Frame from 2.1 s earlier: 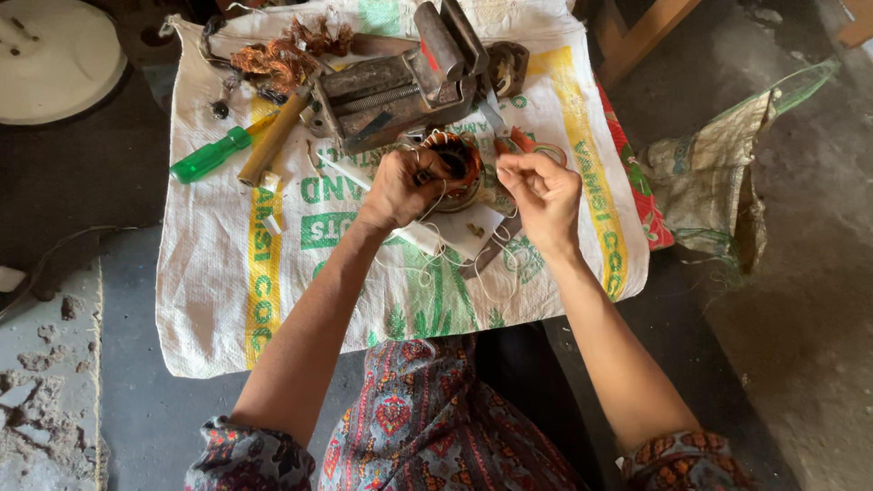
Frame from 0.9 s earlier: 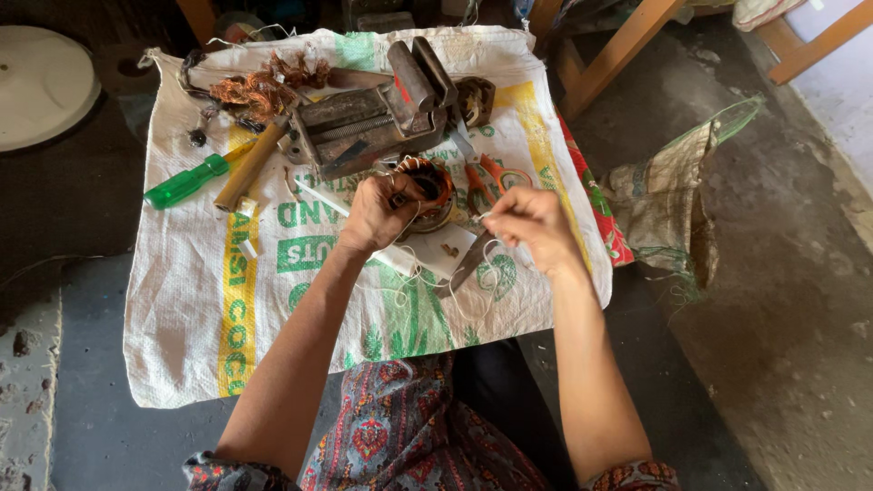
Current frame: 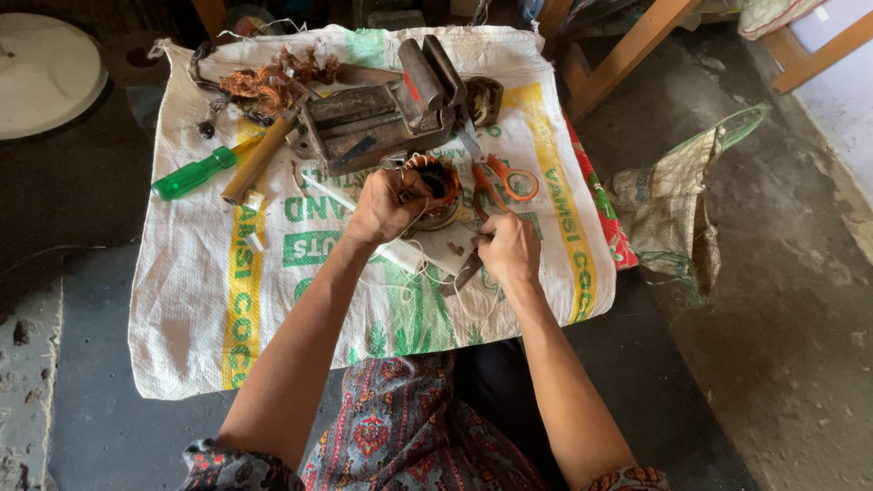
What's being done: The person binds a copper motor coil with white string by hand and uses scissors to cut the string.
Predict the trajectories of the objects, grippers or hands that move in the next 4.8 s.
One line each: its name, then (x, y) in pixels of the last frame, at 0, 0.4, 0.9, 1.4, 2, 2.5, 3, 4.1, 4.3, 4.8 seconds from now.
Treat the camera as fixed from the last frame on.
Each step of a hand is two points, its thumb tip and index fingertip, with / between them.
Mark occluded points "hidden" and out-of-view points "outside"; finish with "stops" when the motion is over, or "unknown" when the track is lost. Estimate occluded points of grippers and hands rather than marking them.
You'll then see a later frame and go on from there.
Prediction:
right hand: (479, 239)/(484, 231) (468, 260)/(470, 259) (448, 263)/(453, 265) (456, 254)/(457, 256) (490, 233)/(490, 244) (512, 224)/(514, 230) (489, 210)/(491, 209) (493, 222)/(492, 223) (493, 221)/(492, 214) (460, 207)/(461, 203)

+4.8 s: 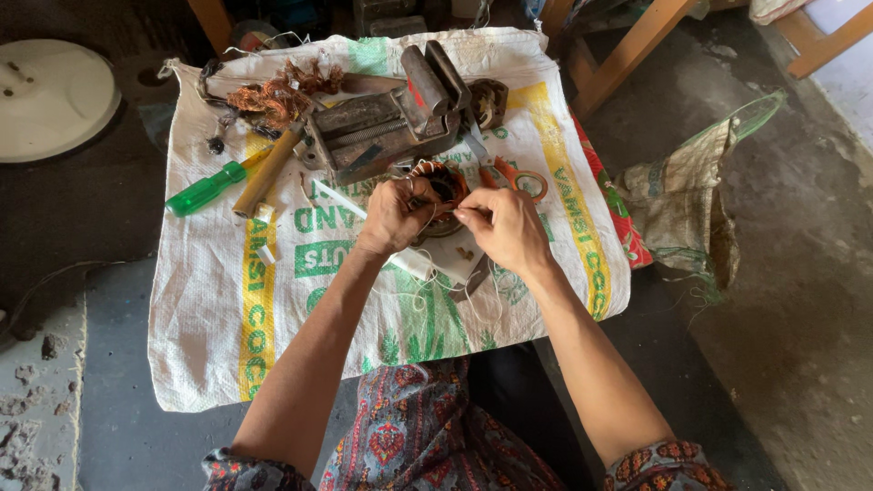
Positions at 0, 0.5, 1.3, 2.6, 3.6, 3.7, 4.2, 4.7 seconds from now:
white string: (454, 276) (458, 277) (467, 274) (432, 273) stops
right hand: (461, 212)/(462, 208) (472, 217)/(479, 218) (490, 168)/(489, 168) (455, 254)/(463, 261) (465, 251)/(469, 260) (463, 255)/(467, 263) (467, 251)/(473, 260) (460, 246)/(468, 253)

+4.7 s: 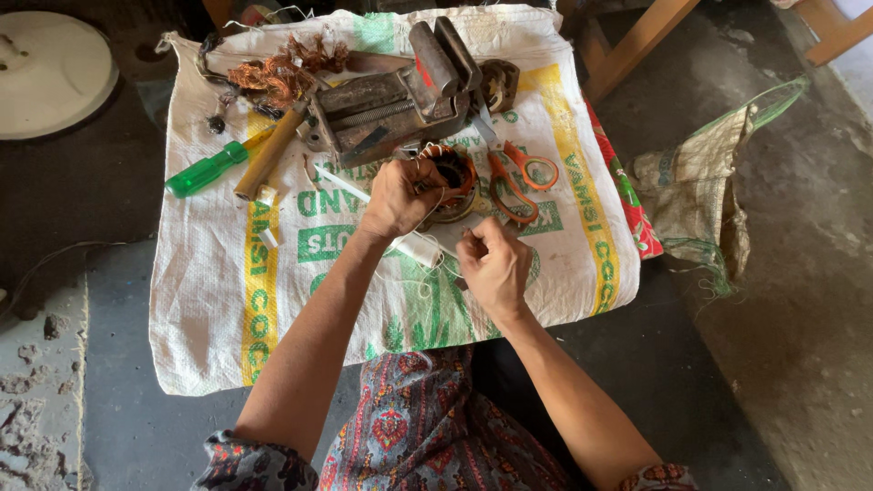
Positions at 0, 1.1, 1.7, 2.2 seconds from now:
right hand: (468, 233)/(476, 241) (467, 235)/(477, 247) (477, 202)/(488, 209) (477, 200)/(486, 204)

